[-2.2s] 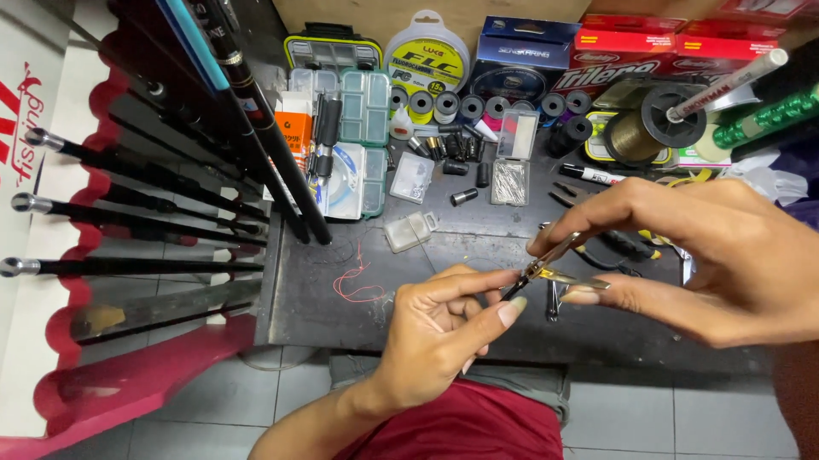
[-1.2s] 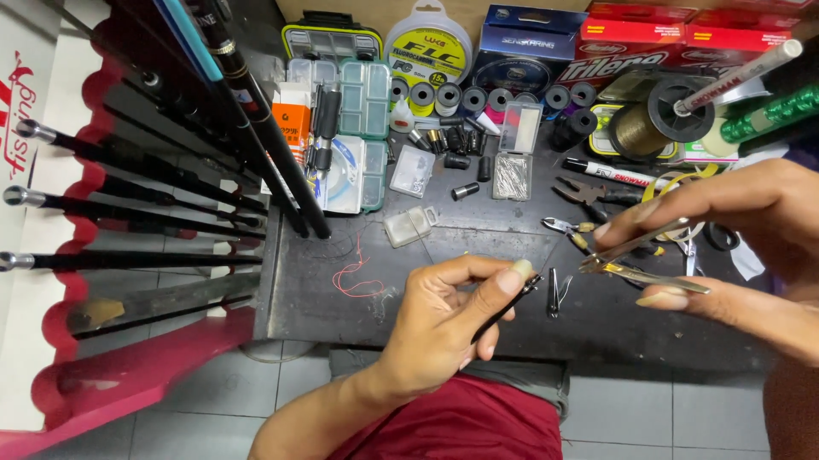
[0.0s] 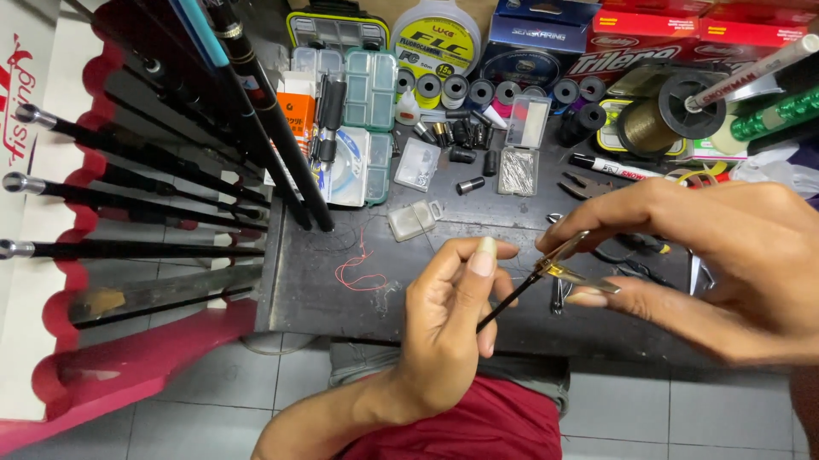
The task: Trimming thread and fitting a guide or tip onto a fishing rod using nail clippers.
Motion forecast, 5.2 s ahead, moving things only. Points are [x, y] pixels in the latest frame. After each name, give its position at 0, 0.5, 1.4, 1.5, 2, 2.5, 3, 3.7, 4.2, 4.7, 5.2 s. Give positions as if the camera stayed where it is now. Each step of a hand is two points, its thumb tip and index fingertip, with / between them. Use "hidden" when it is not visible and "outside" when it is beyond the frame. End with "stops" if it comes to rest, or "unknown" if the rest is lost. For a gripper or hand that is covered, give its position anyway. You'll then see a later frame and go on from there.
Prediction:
thin black fishing rod tip section: [511, 299] [510, 300] [522, 289] [521, 289] [518, 292] [523, 289] [522, 289] [527, 282] [516, 291] stops
left hand: [484, 255]/[514, 257] [482, 258]/[530, 270] [510, 270]/[524, 295] [508, 271]/[522, 297] [505, 270]/[532, 280] [506, 278]/[534, 280] [503, 285]/[531, 276] [519, 272]/[525, 267] [501, 261]/[519, 254] [498, 259]/[519, 260] [499, 260]/[519, 261]
right hand: [593, 294]/[560, 229] [582, 295]/[554, 232] [589, 290]/[552, 236] [591, 290]/[551, 237] [599, 283]/[553, 248] [591, 290]/[553, 250] [593, 291]/[554, 238] [605, 287]/[564, 232] [584, 293]/[552, 234] [582, 294]/[549, 238] [594, 285]/[552, 245]

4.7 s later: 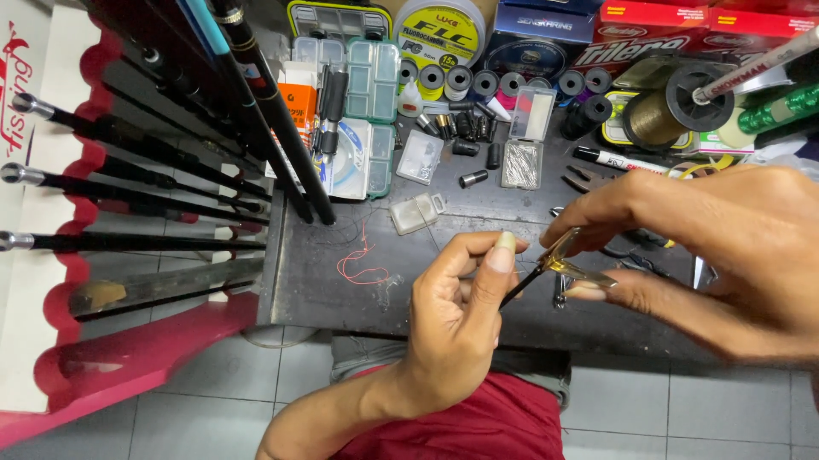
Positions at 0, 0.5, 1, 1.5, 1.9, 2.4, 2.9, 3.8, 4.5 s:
thin black fishing rod tip section: [520, 287] [518, 291] [516, 293] [511, 291] [514, 279] [593, 211] [593, 147] [591, 122] [590, 118]
silver and gold nail clippers: [564, 261] [565, 263] [569, 264] [615, 210] [604, 258] [603, 267] stops
left hand: [503, 253]/[524, 253] [504, 254]/[524, 254] [500, 252]/[523, 254] [487, 249]/[513, 251] [486, 250]/[511, 240] [572, 217]/[564, 181] [610, 172]/[579, 133] [599, 144]/[594, 119] [598, 141]/[584, 108]
right hand: [589, 288]/[556, 231] [602, 279]/[559, 238] [601, 278]/[562, 237] [626, 242]/[628, 172] [597, 268]/[623, 266] [733, 210]/[608, 160] [664, 162]/[631, 170] [640, 127]/[613, 145] [637, 126]/[607, 158]

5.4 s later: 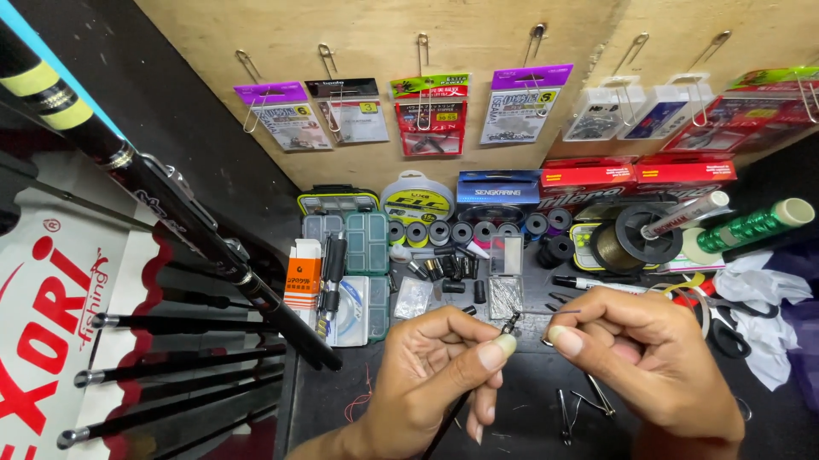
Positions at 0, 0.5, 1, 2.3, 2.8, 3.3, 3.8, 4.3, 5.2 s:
thin black fishing rod tip section: [505, 331] [512, 331] [511, 334] [509, 335] [505, 327] [498, 331] [512, 367] [515, 415] [533, 455]
left hand: [500, 351]/[501, 351] [498, 349]/[519, 350] [510, 356]/[510, 349] [523, 355]/[505, 337] [517, 344]/[502, 327] [509, 349]/[491, 315] [513, 396]/[505, 366] [519, 444]/[516, 405] outside/[531, 444]
right hand: [557, 340]/[557, 349] [556, 339]/[558, 353] [567, 359]/[566, 372] [562, 362]/[564, 372] [561, 363]/[562, 366] [561, 359]/[563, 365] [573, 401]/[571, 405] [584, 440]/[585, 448] outside

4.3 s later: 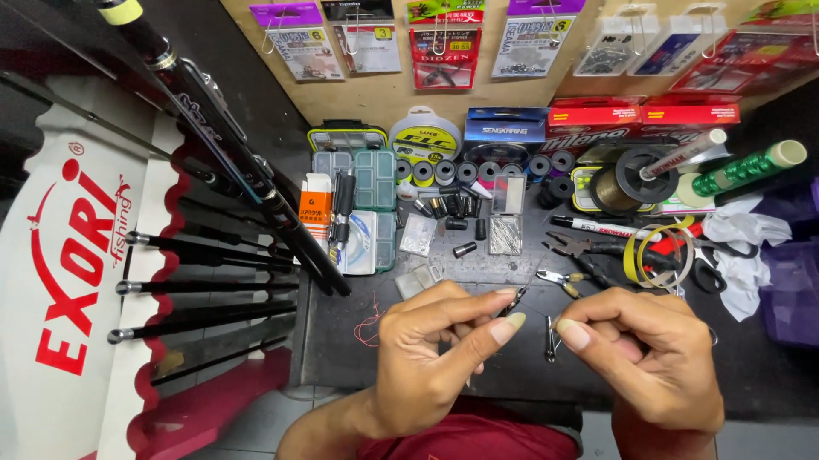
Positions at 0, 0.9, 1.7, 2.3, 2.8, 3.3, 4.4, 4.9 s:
thin black fishing rod tip section: [511, 305] [523, 333] [521, 341] [532, 349] [530, 350] [529, 358] [538, 337] [537, 336]
left hand: [512, 327]/[512, 297] [514, 357]/[522, 325] [523, 364]/[522, 326] [525, 376]/[535, 340] [523, 382]/[532, 340] [528, 379]/[522, 342] [509, 369]/[525, 343] [504, 367]/[522, 341]
right hand: [567, 328]/[566, 336] [578, 353]/[574, 359] [584, 354]/[581, 359] [583, 358]/[580, 365] [573, 362]/[570, 370] [570, 362]/[568, 370] [561, 364]/[561, 372] [560, 359]/[562, 368]

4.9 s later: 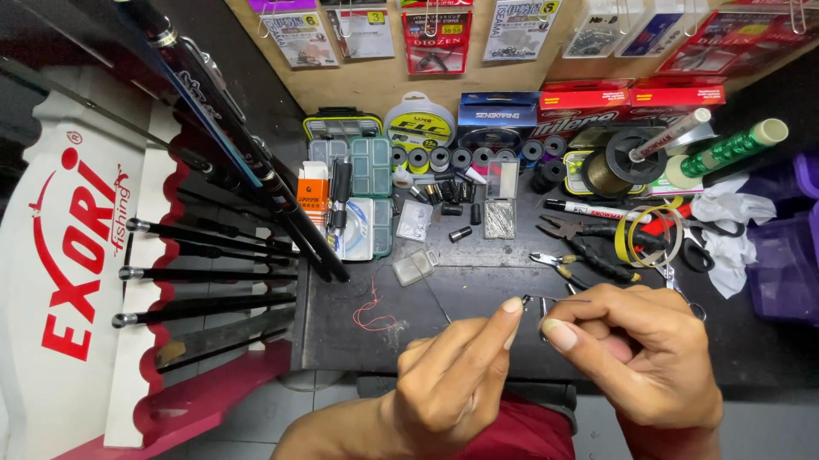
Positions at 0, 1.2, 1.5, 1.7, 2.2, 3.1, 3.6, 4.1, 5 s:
thin black fishing rod tip section: [525, 302] [509, 311] [509, 314] [506, 313] [504, 306] [498, 319] stops
right hand: [547, 324]/[549, 334] [538, 334]/[538, 340] [537, 336]/[537, 342] [536, 345]/[537, 350] [534, 344]/[533, 349] [531, 340]/[530, 342] stops

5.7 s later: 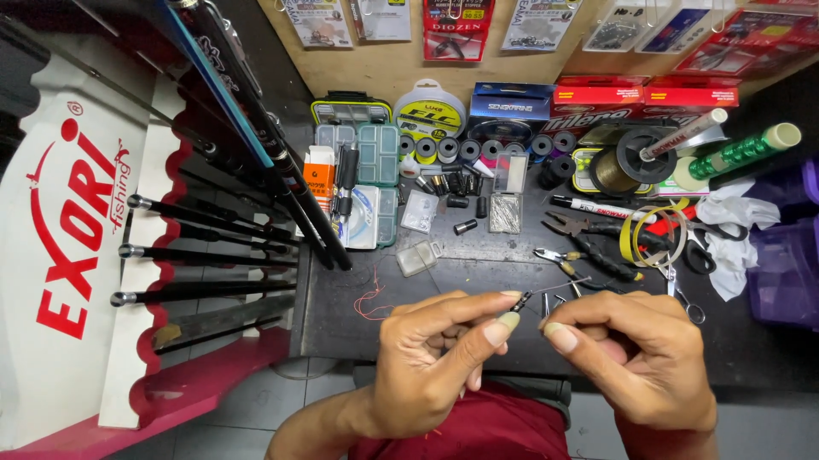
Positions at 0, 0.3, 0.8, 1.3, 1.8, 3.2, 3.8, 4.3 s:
thin black fishing rod tip section: [518, 305] [517, 306] [512, 297] [506, 303] [509, 310] [442, 281] [399, 278] [399, 271]
left hand: [501, 329]/[512, 299] [500, 329]/[514, 299] [502, 323]/[508, 298] [508, 329]/[507, 290] [515, 334]/[517, 309] [468, 290]/[465, 284] [421, 287]/[419, 284] [421, 281]/[420, 275]
right hand: [551, 330]/[551, 335] [549, 335]/[550, 339] [546, 342]/[546, 343] [551, 339]/[550, 344] [557, 343]/[553, 344] [494, 215]/[494, 212] [447, 285]/[447, 284] [444, 242]/[445, 241]

